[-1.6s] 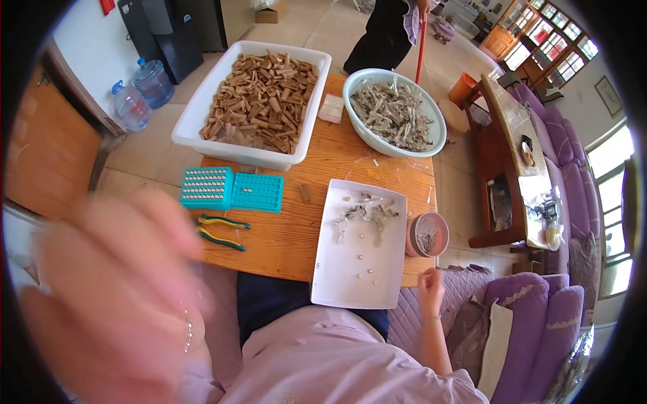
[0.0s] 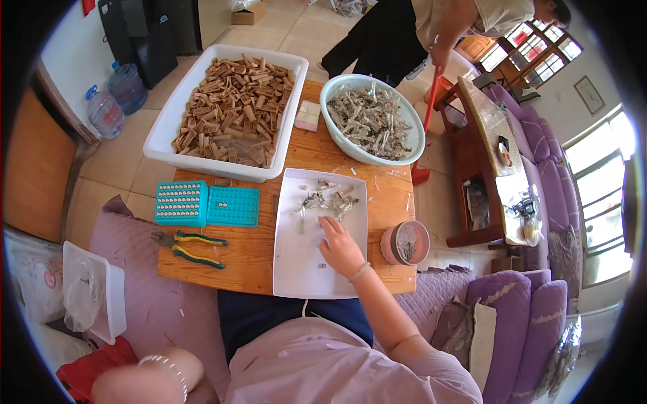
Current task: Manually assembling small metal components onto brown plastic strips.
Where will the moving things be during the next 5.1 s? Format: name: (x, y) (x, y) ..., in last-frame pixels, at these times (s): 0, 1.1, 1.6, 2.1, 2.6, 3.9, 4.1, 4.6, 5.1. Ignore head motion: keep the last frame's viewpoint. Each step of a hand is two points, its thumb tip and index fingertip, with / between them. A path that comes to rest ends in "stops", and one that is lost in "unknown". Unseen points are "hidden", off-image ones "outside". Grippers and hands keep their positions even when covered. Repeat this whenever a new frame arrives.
small silver button cell: hidden hidden (313, 216) (327, 238) (327, 247) (323, 296) (324, 296) (323, 292) hidden
left hand: outside (240, 231)/(239, 228) (169, 219)/(164, 207) (172, 232)/(178, 185) (173, 229)/(180, 184) (322, 301)/(320, 288) (321, 300)/(319, 290) (315, 301)/(321, 292) (169, 240)/(168, 238)
right hand: (323, 240)/(319, 223) (304, 187)/(305, 188) (314, 222)/(316, 197) (327, 250)/(338, 221) (324, 256)/(339, 234) (326, 299)/(329, 290) (326, 303)/(329, 293) (321, 303)/(324, 288) (348, 248)/(341, 252)

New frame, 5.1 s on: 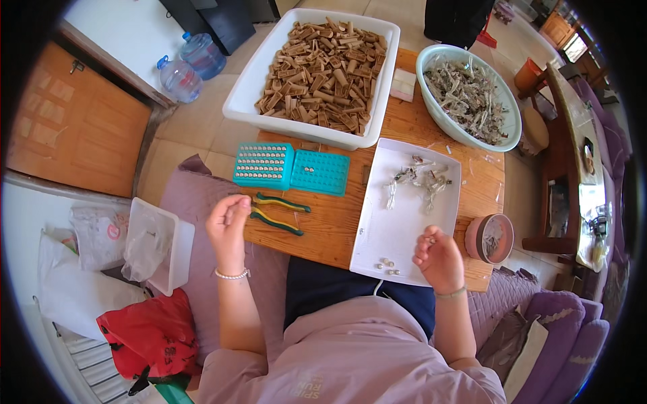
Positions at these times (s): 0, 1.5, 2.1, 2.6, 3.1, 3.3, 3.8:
teal button-cell tray: (263, 163) (407, 227) (402, 250) (410, 252) (361, 211) (324, 181) (317, 170)
left hand: (248, 201)/(247, 199) (381, 241)/(402, 200) (376, 257)/(387, 244) (373, 248)/(380, 233) (331, 223)/(326, 210) (312, 218)/(306, 205) (325, 204)/(319, 178)
right hand: (437, 234)/(429, 237) (429, 220)/(414, 214) (426, 263)/(421, 254) (436, 260)/(434, 250) (391, 205)/(388, 193) (351, 169)/(351, 159) (343, 165)/(348, 153)

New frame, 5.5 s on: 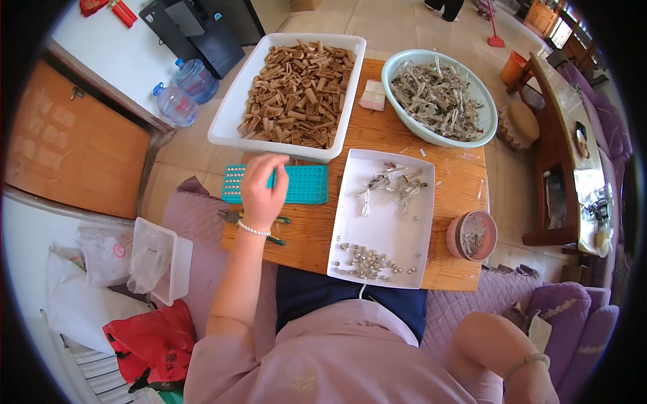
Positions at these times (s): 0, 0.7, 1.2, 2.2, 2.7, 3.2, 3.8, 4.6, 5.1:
handful of brown plastic strips: hidden hidden (297, 103) (299, 98) (354, 103) (373, 175) (362, 180) stops
tangle of metal components with clear tabs: (393, 185) (393, 185) (416, 171) (404, 169) (405, 172) (409, 175) (393, 183) stops
left hand: (277, 167)/(280, 161) (303, 129)/(304, 89) (299, 127)/(305, 89) (300, 116)/(300, 83) (354, 126)/(351, 86) (370, 198)/(369, 161) (369, 134)/(371, 128) (371, 136)/(372, 132) (363, 151)/(364, 141)

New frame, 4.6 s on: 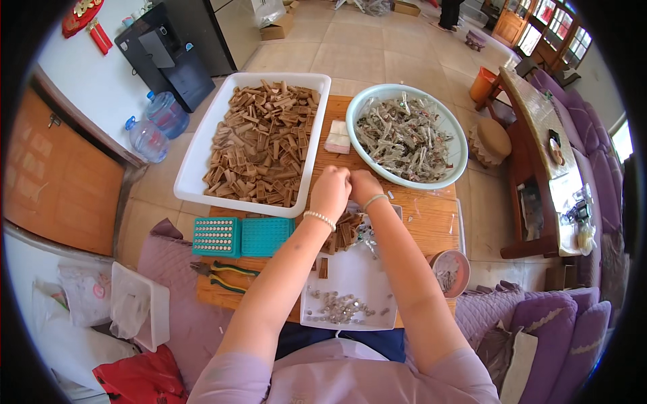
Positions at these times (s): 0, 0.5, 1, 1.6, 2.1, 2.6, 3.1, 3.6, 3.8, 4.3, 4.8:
left hand: (343, 181)/(344, 177) (335, 197)/(336, 186) (289, 268)/(293, 261) (288, 294)/(291, 288) (328, 323)/(337, 318) (300, 311)/(308, 319) (309, 282)/(316, 291) (311, 287)/(314, 293) (307, 290)/(310, 297) (313, 292)/(315, 297) (317, 291)/(321, 296)
right hand: (347, 186)/(348, 184) (349, 188)/(348, 177) (343, 218)/(336, 206) (340, 184)/(341, 176) (377, 277)/(378, 270) (382, 243)/(386, 240) (395, 232)/(396, 229) (391, 232)/(390, 226) (388, 250)/(388, 243) (390, 269)/(392, 268) (391, 261)/(392, 258)

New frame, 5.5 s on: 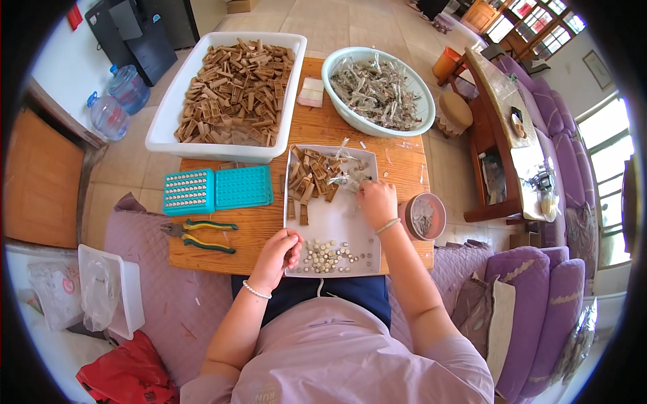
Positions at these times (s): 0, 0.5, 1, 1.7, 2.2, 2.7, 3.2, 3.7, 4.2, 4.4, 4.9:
tangle of metal components with clear tabs: (350, 172) (346, 166) (334, 157) (321, 157) stops
single brown plastic strip: hidden hidden hidden hidden hidden hidden hidden (333, 249) (312, 246) stops
metal component with clear tab: hidden hidden hidden (372, 153) (367, 171) (368, 192) (378, 206) (354, 226) (341, 240) (336, 240) (346, 226)
left hand: (295, 237)/(299, 242) (296, 235)/(300, 241) (292, 234)/(297, 240) (313, 239)/(311, 240) (334, 203)/(334, 201) (314, 188)/(318, 176) (328, 231)/(328, 229) (333, 225)/(351, 229) (331, 239)/(339, 234) (325, 233)/(336, 230) (305, 230)/(323, 221)
right hand: (359, 192)/(363, 190) (370, 164)/(371, 164) (351, 162)/(349, 158) (381, 162)/(381, 162) (376, 170)/(378, 170) (364, 174)/(374, 177) (374, 187)/(383, 192) (365, 225)/(370, 222) (349, 256)/(353, 245) (333, 247)/(337, 236) (345, 234)/(349, 228)

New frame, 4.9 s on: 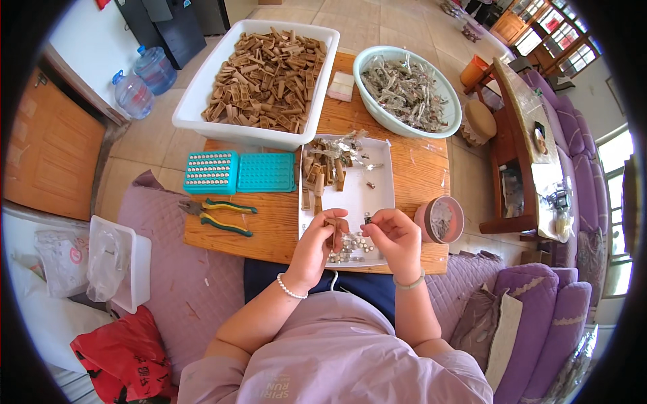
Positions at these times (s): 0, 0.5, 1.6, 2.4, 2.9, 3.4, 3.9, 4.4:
single brown plastic strip: (336, 232) (333, 221) (344, 249) (346, 242) (337, 229) (331, 234) (325, 230) (306, 223)
metal component with clear tab: (368, 220) (344, 230) (343, 243) (348, 240) (352, 232) (343, 234) (315, 221) (300, 215)
left hand: (328, 219)/(346, 213) (332, 226)/(336, 198) (339, 250)/(350, 232) (346, 250)/(351, 235) (326, 226)/(337, 214) (336, 238)/(334, 225) (320, 228)/(323, 211) (299, 222)/(302, 207)
right hand: (366, 228)/(371, 223) (348, 235)/(349, 232) (346, 249)/(347, 243) (337, 253)/(334, 245) (347, 244)/(350, 228) (341, 247)/(344, 229) (343, 246)/(336, 236) (335, 244)/(335, 235)

